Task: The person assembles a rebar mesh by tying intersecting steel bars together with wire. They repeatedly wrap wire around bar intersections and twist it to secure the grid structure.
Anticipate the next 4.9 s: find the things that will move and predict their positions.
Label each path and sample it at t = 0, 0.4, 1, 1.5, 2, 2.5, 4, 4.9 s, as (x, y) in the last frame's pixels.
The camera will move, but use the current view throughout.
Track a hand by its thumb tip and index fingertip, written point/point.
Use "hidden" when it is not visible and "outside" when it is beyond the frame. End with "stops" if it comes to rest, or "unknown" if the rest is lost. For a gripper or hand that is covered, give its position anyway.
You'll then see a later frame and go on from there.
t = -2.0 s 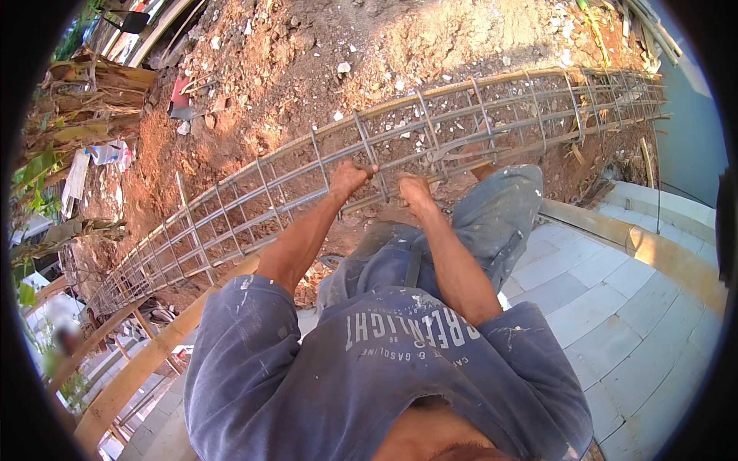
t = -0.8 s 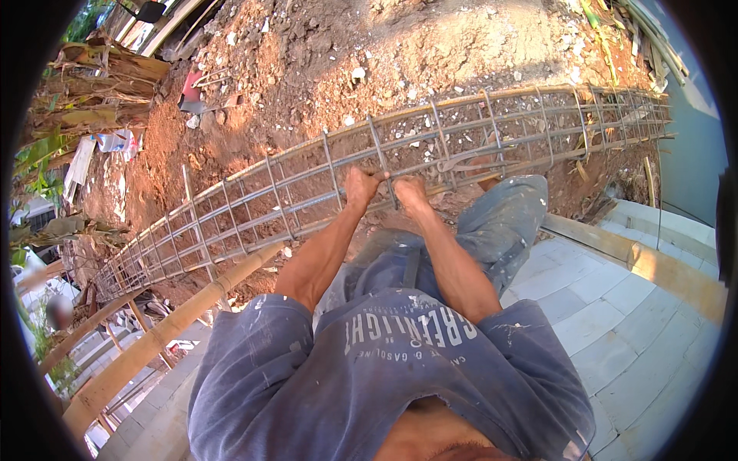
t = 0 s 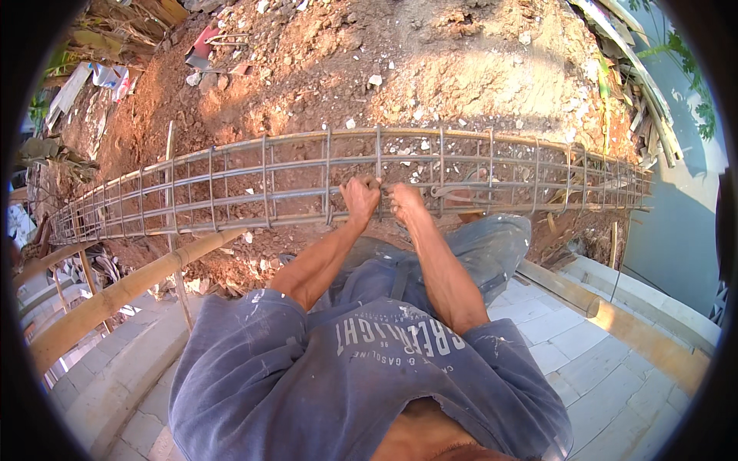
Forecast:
steel tying pincers: (461, 194) (461, 194) (461, 194) (461, 194) (461, 194) hidden (455, 182) (385, 163)
left hand: (377, 181)/(374, 185) (379, 193)/(380, 188) (387, 198)/(378, 187) (387, 197)/(381, 189) (384, 196)/(384, 186) (390, 191)/(387, 188) (390, 194)/(386, 187) (390, 190)/(385, 165)
right hand: (388, 187)/(386, 189) (390, 187)/(387, 194) (399, 190)/(399, 194) (403, 195)/(406, 194) (402, 187)/(403, 188) (378, 172)/(378, 166) (476, 202)/(470, 179) (430, 191)/(397, 167)

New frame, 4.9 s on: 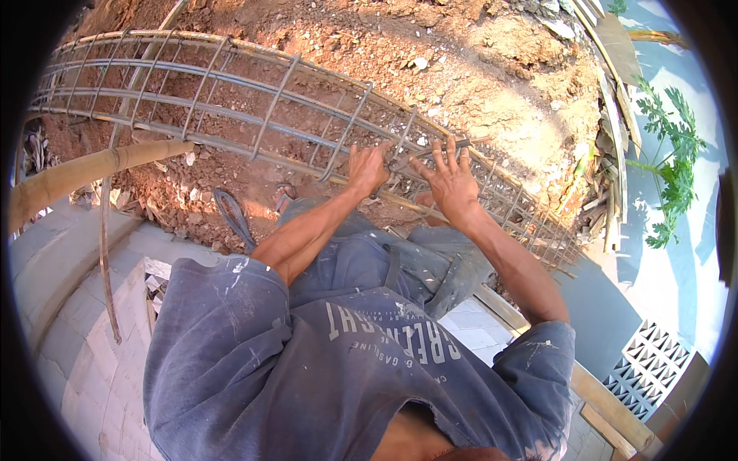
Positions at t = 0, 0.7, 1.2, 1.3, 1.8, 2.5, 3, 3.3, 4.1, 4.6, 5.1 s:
steel tying pincers: (436, 152) (420, 169) (437, 180) (439, 176) (426, 149) (433, 211) (442, 163) (451, 139) (456, 161) (449, 195) (437, 189)
left hand: (385, 170)/(392, 144) (388, 177)/(395, 147) (429, 194)/(435, 172) (431, 187)/(433, 167) (378, 195)/(374, 186) (435, 204)/(443, 171) (454, 166)/(451, 157) (454, 154)/(451, 143) (459, 166)/(457, 151) (433, 206)/(436, 193) (395, 199)/(404, 194)
right hand: (435, 190)/(415, 155) (433, 191)/(433, 166) (432, 198)/(446, 183) (443, 194)/(455, 162) (464, 135)/(464, 137) (443, 209)/(446, 220) (461, 179)/(460, 148) (477, 142)/(466, 135) (474, 165)/(475, 156) (456, 223)/(461, 202) (418, 213)/(436, 190)

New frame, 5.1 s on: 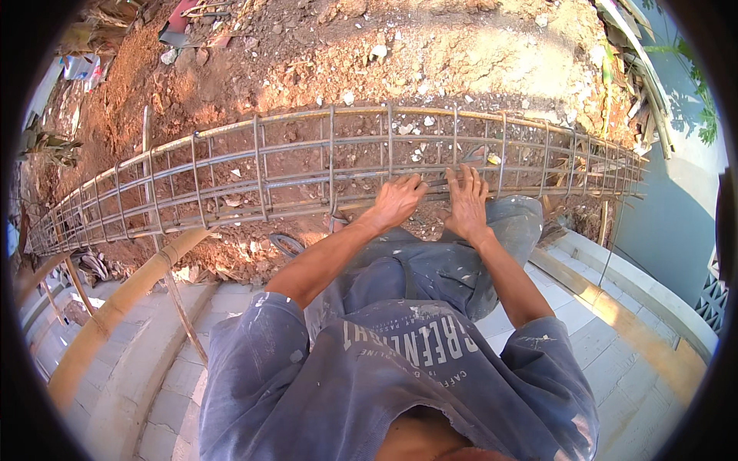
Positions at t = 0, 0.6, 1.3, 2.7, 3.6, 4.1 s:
steel tying pincers: (436, 184) (420, 198) stops
left hand: (415, 199)/(421, 191) (370, 142)/(371, 136) (384, 137)/(372, 141) (373, 130)/(372, 122) (387, 140)/(395, 120) (380, 152)/(374, 139)
right hand: (444, 203)/(452, 174) (468, 210)/(464, 199) (394, 145)/(392, 137) (386, 150)/(391, 149) (394, 140)/(395, 143) (392, 138)/(407, 142)

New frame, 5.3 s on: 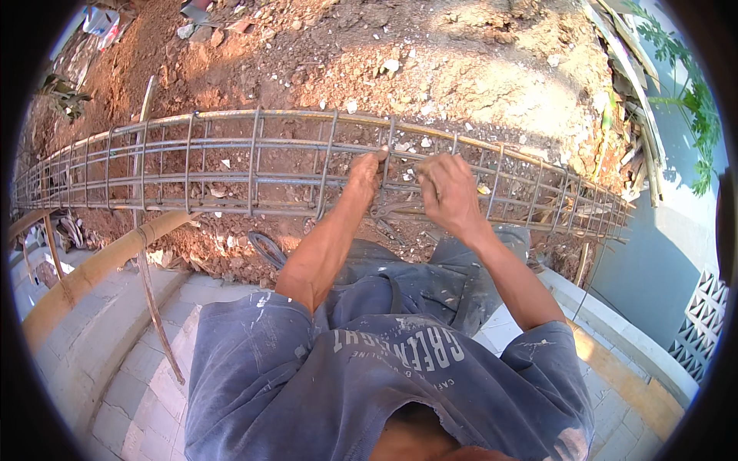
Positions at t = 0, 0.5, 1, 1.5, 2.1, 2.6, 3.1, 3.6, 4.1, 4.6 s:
steel tying pincers: (406, 217) (410, 220) (438, 142) (442, 148) (464, 141) (480, 139) (480, 157) (465, 115) (474, 189) (473, 182)
left hand: (387, 149)/(389, 153) (386, 143)/(386, 147) (398, 145)/(401, 149) (397, 144)/(398, 154) (444, 146)/(437, 131) (454, 156)/(447, 121) (453, 156)/(443, 134) (455, 124)/(442, 112) (451, 189)/(456, 163) (446, 172)/(446, 153)
right hand: (419, 194)/(417, 174) (435, 239)/(431, 214) (460, 152)/(445, 143) (458, 160)/(445, 150) (471, 144)/(453, 121) (462, 148)/(479, 151) (454, 151)/(469, 151) (463, 105)/(448, 99) (440, 195)/(447, 209) (442, 181)/(470, 185)

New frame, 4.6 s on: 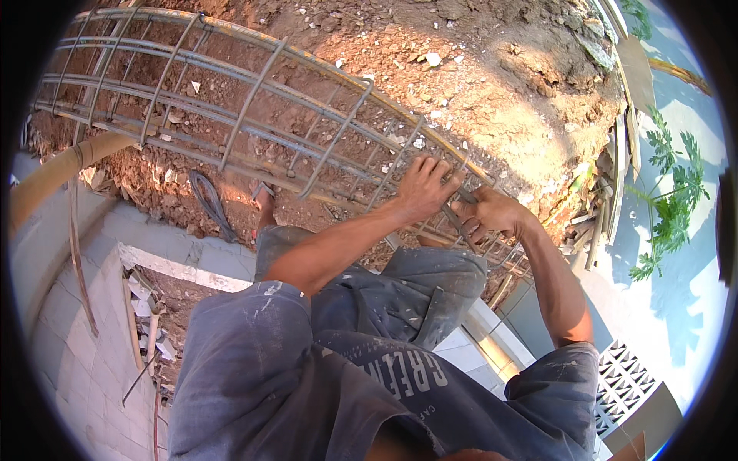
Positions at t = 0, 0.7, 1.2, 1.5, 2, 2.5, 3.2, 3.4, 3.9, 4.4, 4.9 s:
steel tying pincers: (459, 204) (476, 182) (483, 167) (489, 174) (423, 266) (365, 289) (258, 222) (248, 191) (231, 127) (163, 85) (168, 67)
left hand: (448, 191)/(458, 175) (461, 185)/(468, 171) (468, 177)/(479, 155) (468, 177)/(470, 170) (400, 247)/(400, 224) (361, 252)/(369, 245) (226, 247)/(225, 236) (223, 286)/(225, 279) (264, 318)/(268, 316) (192, 319)/(194, 313) (222, 294)/(224, 290)
right hand: (449, 204)/(465, 212) (469, 209)/(481, 190) (490, 173)/(495, 153) (490, 181)/(494, 171) (420, 299)/(410, 307) (326, 315)/(345, 284) (273, 253)/(283, 248) (256, 218)/(266, 205) (239, 166)/(251, 157) (167, 134)/(185, 99) (178, 102)/(193, 72)

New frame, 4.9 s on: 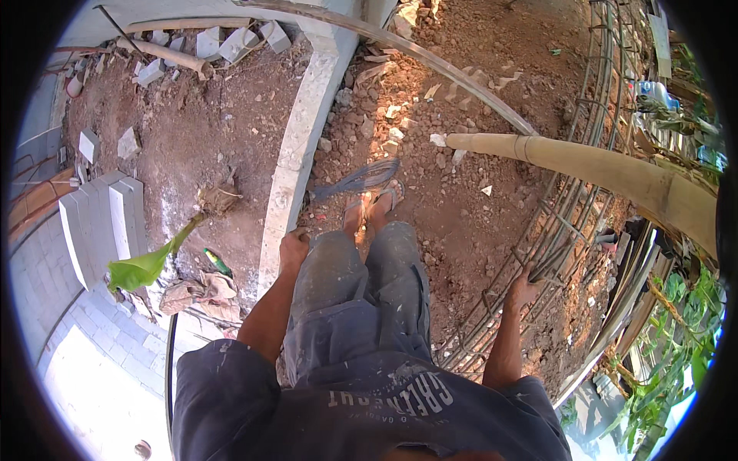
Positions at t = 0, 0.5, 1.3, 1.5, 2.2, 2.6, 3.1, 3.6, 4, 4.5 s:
steel tying pincers: (550, 260) (583, 301) (583, 313) (582, 313) (578, 301) (548, 280) (532, 254) (521, 262) (520, 258) (515, 258)
thin bent strand of tie wire: hidden hidden (387, 175) (386, 176) (389, 182) (447, 212) (314, 228) outside hidden hidden
left hand: (308, 232)/(307, 229) (385, 168)/(388, 166) (385, 180)/(389, 176) (382, 183)/(388, 179) (390, 186)/(395, 183) (439, 217)/(443, 208) (313, 231)/(312, 232) outside unknown
right hand: (528, 264)/(537, 269) (567, 300)/(566, 304) (570, 308)/(570, 315) (569, 310)/(569, 316) (558, 300)/(559, 306) (521, 277)/(534, 282) (515, 255)/(525, 261) (511, 263)/(525, 268) (513, 255)/(526, 259) (502, 262)/(511, 270)

